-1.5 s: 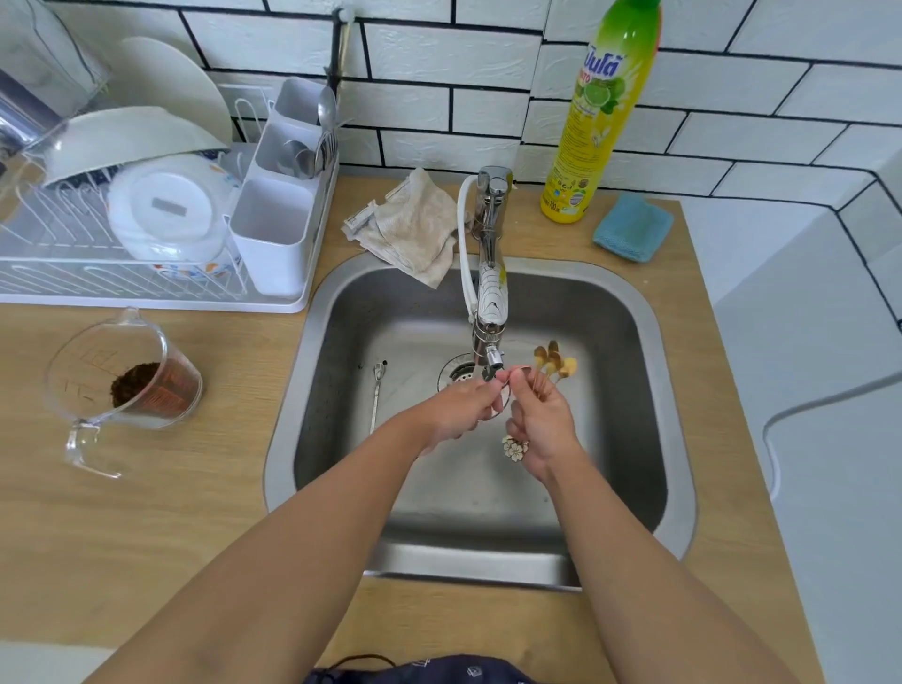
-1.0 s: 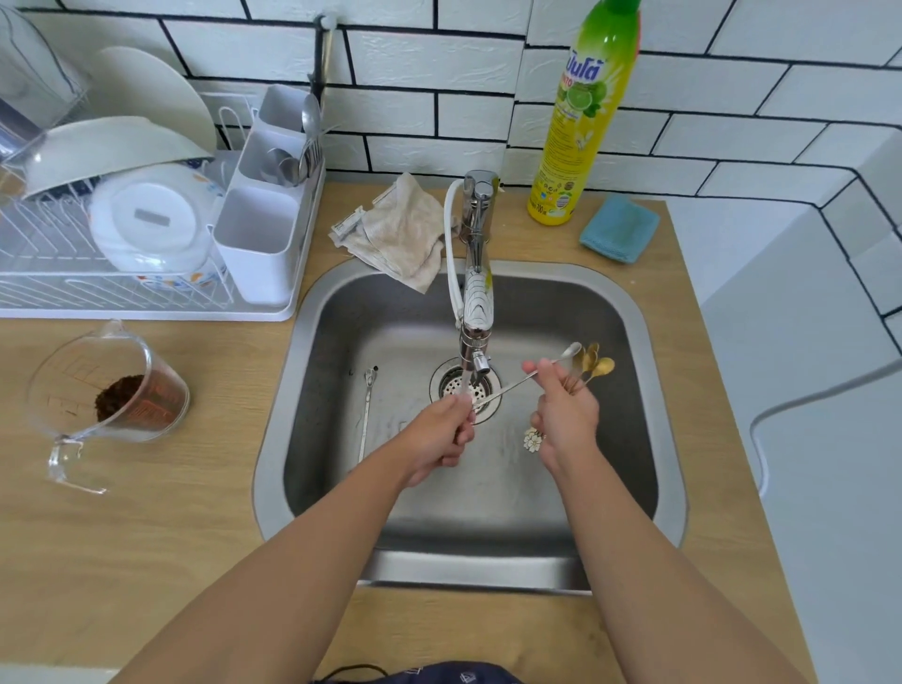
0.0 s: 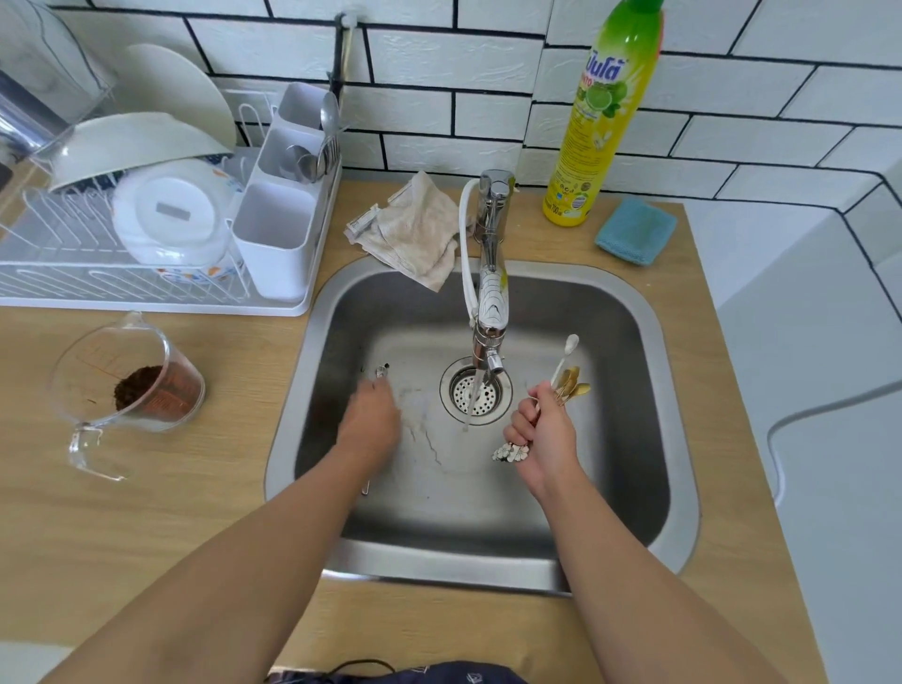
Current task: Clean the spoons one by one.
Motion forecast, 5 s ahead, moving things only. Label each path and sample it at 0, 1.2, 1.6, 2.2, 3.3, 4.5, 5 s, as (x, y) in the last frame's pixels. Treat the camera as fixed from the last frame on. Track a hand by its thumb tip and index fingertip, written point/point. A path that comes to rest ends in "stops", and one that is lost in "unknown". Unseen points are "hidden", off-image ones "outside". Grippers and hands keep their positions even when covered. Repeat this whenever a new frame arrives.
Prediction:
bunch of small gold spoons: (552, 406) (503, 412) (499, 411) (502, 410) (576, 398) (590, 406) (526, 398)
long silver spoon: (552, 384) hidden hidden hidden (580, 367) (602, 379) (534, 370)
long silver spoon: (374, 427) (433, 473) (427, 472) (447, 425) (500, 403) (511, 396) (495, 421)
left hand: (389, 407)/(381, 391) (448, 456)/(451, 464) (444, 454)/(447, 463) (437, 429)/(438, 447) (461, 411)/(452, 437) (475, 412)/(470, 428) (494, 434)/(494, 444)
right hand: (538, 385)/(529, 397) (473, 410)/(463, 409) (466, 413)/(458, 412) (471, 400)/(457, 411) (550, 378)/(536, 387) (554, 379)/(559, 388) (511, 381)/(488, 399)

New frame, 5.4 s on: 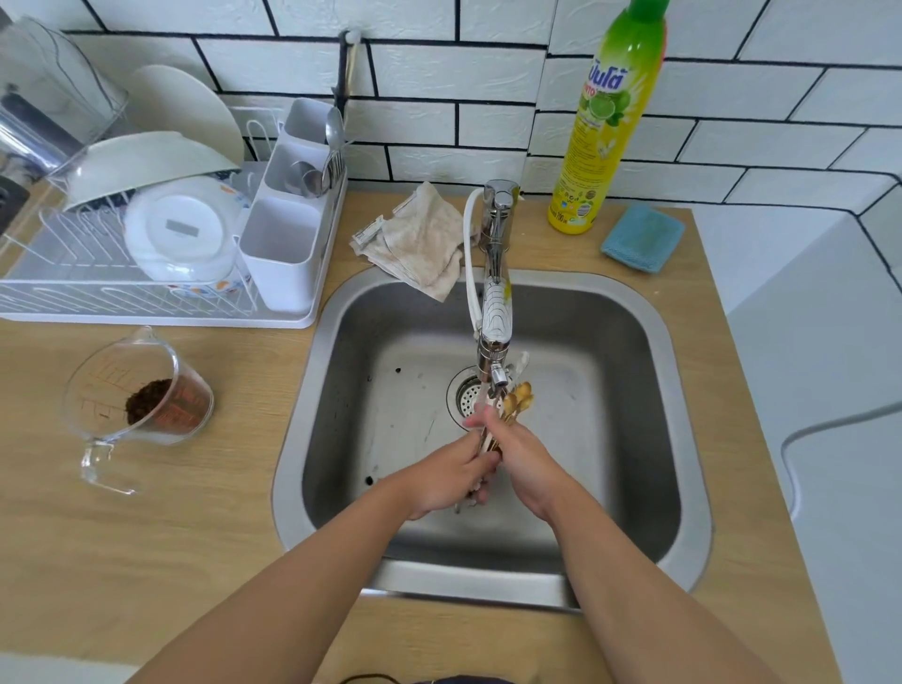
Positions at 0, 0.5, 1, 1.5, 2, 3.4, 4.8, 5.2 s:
bunch of small gold spoons: (500, 423) (447, 443) (449, 445) (445, 441) (443, 442) (448, 455) (461, 445) (496, 422)
left hand: (497, 452)/(508, 438) (457, 447)/(458, 462) (455, 441)/(456, 459) (451, 431)/(457, 455) (455, 440)/(457, 453) (454, 449)/(456, 468) (468, 441)/(470, 461) (490, 417)/(483, 447)
right hand: (486, 400)/(461, 410) (474, 406)/(475, 394) (489, 407)/(471, 397) (483, 409)/(474, 398) (481, 414)/(478, 401) (474, 405)/(490, 392) (467, 412)/(461, 427) (505, 390)/(495, 397)

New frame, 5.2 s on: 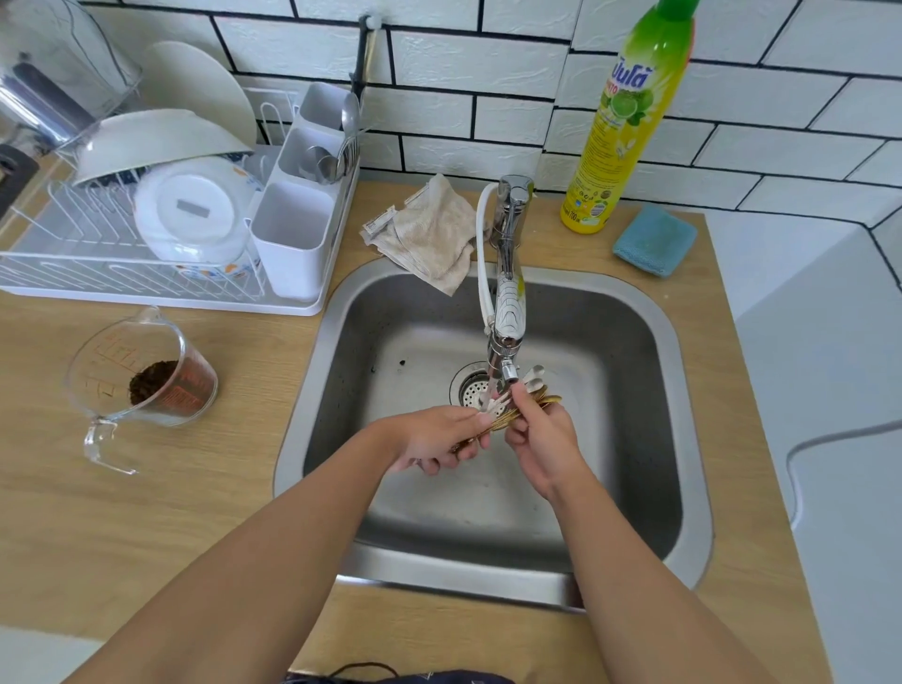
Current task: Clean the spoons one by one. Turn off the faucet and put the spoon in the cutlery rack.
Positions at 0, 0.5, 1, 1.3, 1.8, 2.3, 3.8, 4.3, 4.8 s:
bunch of small gold spoons: (500, 419) (560, 397) (476, 429) (459, 451) (420, 408) (394, 443) (403, 422) (390, 330) (391, 414)
left hand: (495, 413)/(486, 444) (518, 391)/(523, 403) (491, 445)/(478, 464) (475, 467)/(455, 478) (434, 407)/(423, 430) (390, 447)/(388, 461) (406, 428)/(396, 451) (393, 359)/(385, 391) (385, 427)/(383, 428)
right hand: (511, 387)/(500, 393) (569, 376)/(567, 383) (480, 402)/(467, 407) (487, 396)/(477, 403) (550, 368)/(556, 404) (523, 445)/(532, 429) (553, 365)/(572, 387) (621, 371)/(656, 406) (554, 414)/(548, 405)

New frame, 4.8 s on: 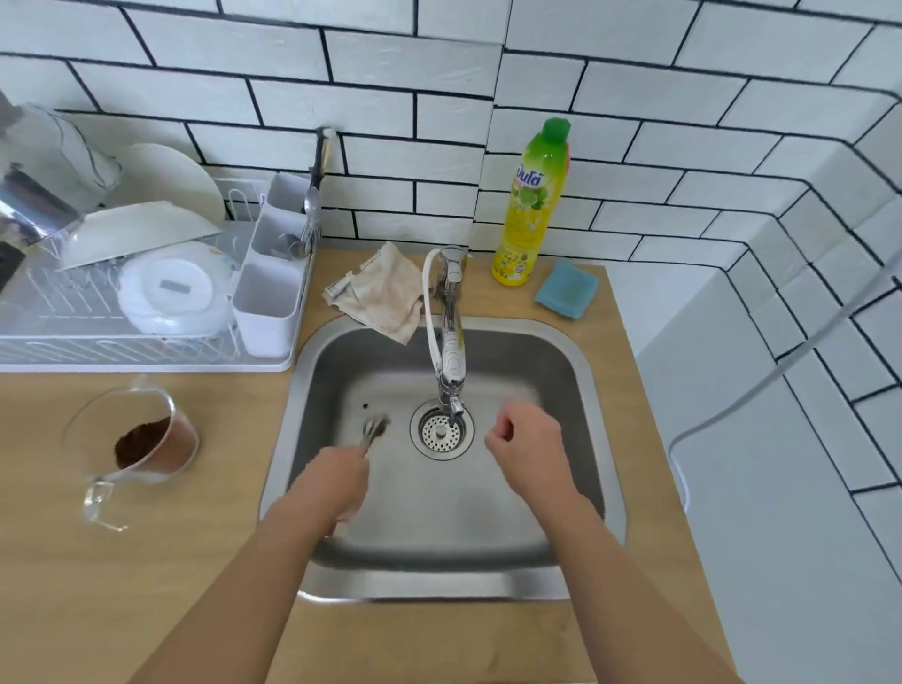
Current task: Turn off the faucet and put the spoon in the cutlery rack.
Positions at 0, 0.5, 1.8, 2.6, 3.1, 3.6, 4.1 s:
bunch of small gold spoons: (361, 451) (352, 470) (450, 461) (500, 446) (434, 242) (305, 255) (301, 267)
left hand: (357, 462)/(354, 464) (327, 493)/(327, 493) (459, 480)/(457, 488) (371, 411)/(413, 423) (211, 241)/(274, 242) (198, 212)/(242, 225) (221, 223)/(255, 233)
right hand: (497, 436)/(491, 429) (487, 479)/(492, 447) (445, 427)/(432, 448) (492, 425)/(472, 444) (416, 214)/(391, 249) (285, 248)/(279, 276) (257, 289)/(299, 268)

